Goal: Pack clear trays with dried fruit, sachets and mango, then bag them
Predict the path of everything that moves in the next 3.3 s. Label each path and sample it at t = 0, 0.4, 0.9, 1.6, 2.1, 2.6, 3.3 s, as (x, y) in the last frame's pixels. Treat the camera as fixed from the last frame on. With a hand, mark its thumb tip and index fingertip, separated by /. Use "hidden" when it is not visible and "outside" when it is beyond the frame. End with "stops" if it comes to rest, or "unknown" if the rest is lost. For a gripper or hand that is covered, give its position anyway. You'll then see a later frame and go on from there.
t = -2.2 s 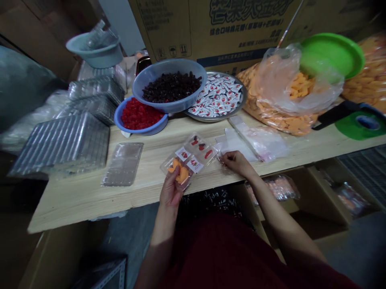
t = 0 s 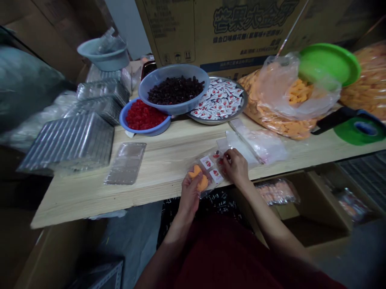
filled clear snack tray in a plastic bag: (209, 169) (194, 164) (196, 169) (209, 176) (209, 172) (222, 167) (233, 159)
left hand: (203, 173)/(200, 169) (186, 171)/(182, 163) (190, 175)/(185, 170) (203, 183)/(199, 176) (209, 175)/(206, 171) (220, 170)/(217, 172) (218, 173)/(217, 177)
right hand: (225, 157)/(224, 158) (227, 153)/(227, 156) (224, 158)/(223, 160) (223, 157)/(221, 156) (214, 161)/(213, 165) (234, 173)/(231, 176) (221, 183)/(216, 184)

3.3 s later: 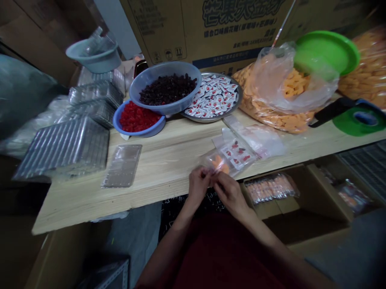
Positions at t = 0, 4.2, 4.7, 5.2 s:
clear compartment tray: hidden (55, 151) (62, 191) (138, 176)
left hand: (214, 172)/(213, 176) (51, 175)/(54, 178) (74, 195)/(75, 195) (126, 152)/(124, 155)

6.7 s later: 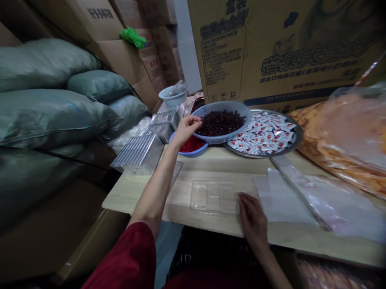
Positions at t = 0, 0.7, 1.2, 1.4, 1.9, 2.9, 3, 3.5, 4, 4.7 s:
red and dark dried fruit pair: (200, 121) (228, 182) stops
red and dark dried fruit pair: hidden hidden hidden hidden hidden (208, 130) (222, 150) (229, 189) stops
left hand: (203, 125)/(203, 123) (228, 180)/(231, 177) (189, 143)/(187, 140) (187, 142)/(186, 141) (186, 132)/(185, 133) (212, 128)/(210, 129) (220, 151)/(218, 151) (231, 188)/(230, 189) (193, 144)/(189, 140) (189, 140)/(188, 140)
right hand: (242, 204)/(239, 195) (238, 206)/(234, 196) (226, 211)/(226, 201) (226, 211)/(226, 202) (227, 211)/(226, 201) (236, 208)/(233, 200) (241, 206)/(238, 199) (238, 206)/(233, 197) (227, 210)/(226, 201) (235, 209)/(232, 203)

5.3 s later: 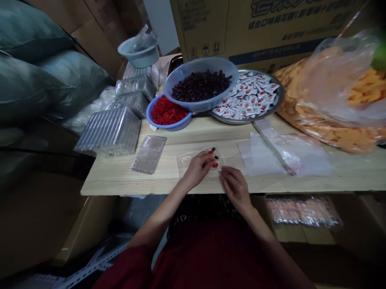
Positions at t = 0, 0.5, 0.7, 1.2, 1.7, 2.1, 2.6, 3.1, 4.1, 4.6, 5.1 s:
white and red sachet: hidden hidden hidden hidden (251, 102) (209, 141) (199, 155) stops
white and red sachet: hidden hidden hidden hidden hidden hidden hidden (241, 109) (188, 159) (202, 168) (200, 167)
left hand: (214, 163)/(218, 163) (208, 163)/(213, 160) (189, 160)/(192, 157) (177, 166)/(178, 163) (190, 151)/(190, 148) (203, 142)/(203, 145) (195, 152)/(197, 153) (193, 154)/(196, 152) (190, 162)/(187, 158) (199, 168)/(199, 169) (175, 165)/(177, 161)
right hand: (225, 179)/(219, 174) (235, 168)/(229, 161) (261, 125)/(258, 118) (230, 112)/(228, 110) (242, 98)/(243, 106) (207, 145)/(207, 140) (236, 129)/(233, 128) (238, 113)/(236, 110) (222, 178)/(219, 173) (214, 181)/(209, 177) (241, 172)/(237, 165)

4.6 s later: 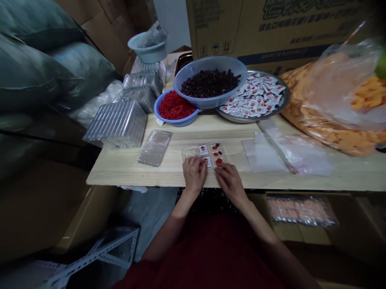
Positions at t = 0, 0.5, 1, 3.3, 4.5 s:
left hand: (205, 162)/(204, 163) (182, 158)/(183, 154) (187, 162)/(184, 154) (181, 160)/(177, 153) (196, 152)/(195, 151)
right hand: (219, 175)/(214, 171) (246, 167)/(242, 161) (252, 168)/(248, 164) (377, 82)/(375, 82) (207, 158)/(202, 141)

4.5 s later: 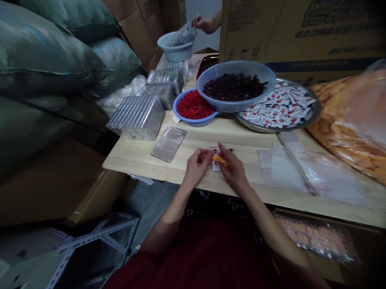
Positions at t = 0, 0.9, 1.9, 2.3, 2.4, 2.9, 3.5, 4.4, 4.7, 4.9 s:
orange mango pieces: (220, 159) (199, 156) (200, 159) stops
clear plastic tray lid: (169, 144) (169, 144) (169, 144) (169, 144) (169, 144) (169, 142) (169, 142) (169, 142) (170, 142) (166, 134)
left hand: (210, 155)/(209, 154) (201, 157)/(196, 151) (225, 156)/(223, 141) (190, 154)/(186, 147) (180, 150)/(175, 144) (176, 148)/(176, 152) (175, 146)/(176, 148) (177, 145)/(176, 149) (176, 143)/(176, 144) (169, 141)/(171, 142)
right hand: (220, 163)/(218, 145) (212, 154)/(211, 149) (245, 150)/(227, 146) (256, 174)/(254, 169) (251, 173)/(249, 168) (240, 179)/(237, 174) (235, 172)/(231, 167) (240, 176)/(236, 170) stops

